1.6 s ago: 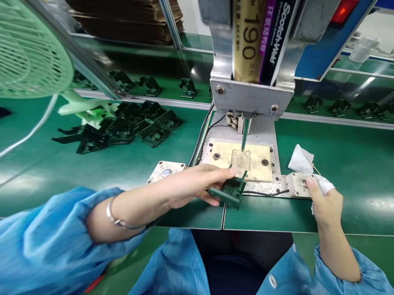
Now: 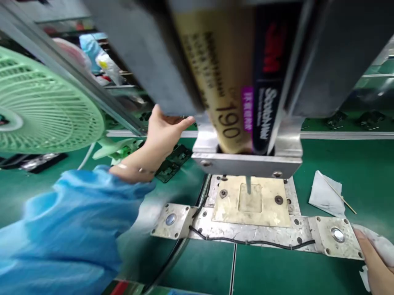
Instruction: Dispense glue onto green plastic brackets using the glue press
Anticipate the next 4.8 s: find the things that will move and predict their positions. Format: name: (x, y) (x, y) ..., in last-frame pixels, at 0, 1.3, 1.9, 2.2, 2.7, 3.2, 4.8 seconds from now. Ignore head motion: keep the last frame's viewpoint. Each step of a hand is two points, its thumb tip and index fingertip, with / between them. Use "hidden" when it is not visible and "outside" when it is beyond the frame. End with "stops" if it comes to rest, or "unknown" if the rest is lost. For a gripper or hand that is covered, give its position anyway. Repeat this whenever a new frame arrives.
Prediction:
green plastic bracket: hidden (188, 157) (249, 213) (252, 191) stops
white wiping cloth: hidden (370, 238) (372, 237) (374, 237) (363, 228) (365, 232) (364, 231)

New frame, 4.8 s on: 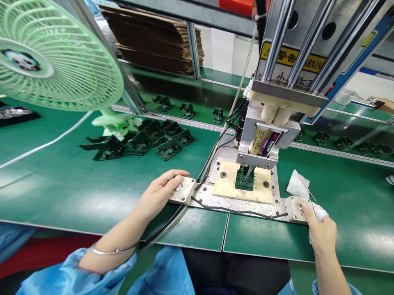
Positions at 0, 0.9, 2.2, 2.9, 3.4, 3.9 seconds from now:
green plastic bracket: (245, 178) (245, 178) (246, 177) (219, 248) outside (239, 280)
white wiping cloth: (318, 212) (321, 212) (319, 213) (331, 222) outside (327, 286)
left hand: (186, 175)/(188, 177) (182, 177)/(187, 177) (248, 191)/(244, 165) (237, 208)/(240, 244) (238, 276)/outside outside/(245, 251)
right hand: (302, 203)/(304, 205) (304, 202)/(307, 203) (303, 203)/(304, 204) (315, 213)/(315, 210) outside outside/(298, 276)

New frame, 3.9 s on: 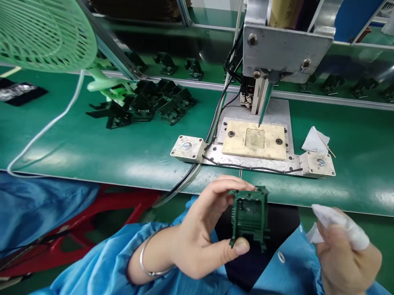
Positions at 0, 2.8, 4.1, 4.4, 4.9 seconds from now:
green plastic bracket: hidden (250, 145) (253, 135) stops
white wiping cloth: (339, 225) (337, 178) (335, 167) stops
left hand: (247, 248)/(254, 194) (258, 143)/(254, 139) (194, 135)/(192, 136) (193, 134)/(192, 136) (189, 135)/(192, 137)
right hand: (314, 231)/(308, 216) (325, 171)/(318, 172) (321, 156)/(317, 160) stops

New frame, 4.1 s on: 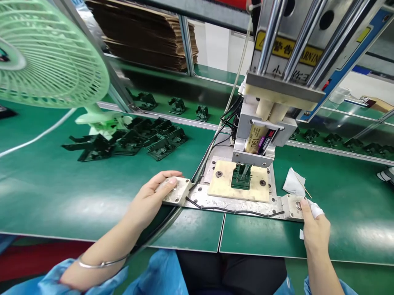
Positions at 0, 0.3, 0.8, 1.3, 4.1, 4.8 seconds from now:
green plastic bracket: (241, 176) (241, 176) (241, 176) (241, 176) (242, 175) (195, 154)
left hand: (185, 178)/(182, 176) (185, 177)/(182, 176) (179, 177)/(180, 177) (179, 177)/(180, 176) (245, 187)/(240, 161) (207, 147)/(204, 141)

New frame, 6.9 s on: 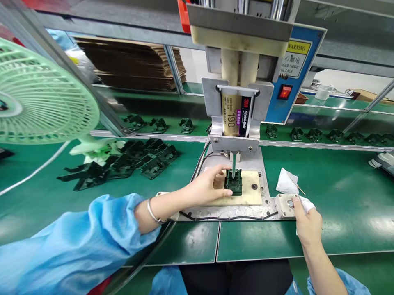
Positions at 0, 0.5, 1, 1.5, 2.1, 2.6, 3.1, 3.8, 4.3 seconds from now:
left hand: (233, 194)/(231, 170) (172, 193)/(174, 191) (168, 194)/(172, 193) stops

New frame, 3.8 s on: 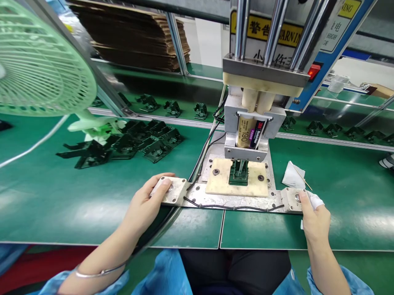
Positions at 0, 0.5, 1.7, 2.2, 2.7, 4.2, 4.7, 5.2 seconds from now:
green plastic bracket: (239, 172) (239, 172) (214, 252) outside (235, 270) hidden hidden hidden
green plastic bracket: (201, 111) (201, 111) (201, 111) (201, 111) (201, 111) hidden hidden (207, 129)
white wiping cloth: (315, 201) (314, 201) (324, 205) (247, 289) (317, 267) (316, 204) stops
left hand: (172, 179)/(177, 178) (172, 179)/(177, 179) (231, 217)/(243, 246) (234, 255)/(235, 282) outside/(245, 231) unknown
right hand: (300, 191)/(299, 192) (300, 190)/(299, 192) (308, 196)/(307, 196) outside (298, 280)/(289, 252) (303, 197)/(300, 202) (302, 194)/(298, 210) (304, 194)/(300, 207)

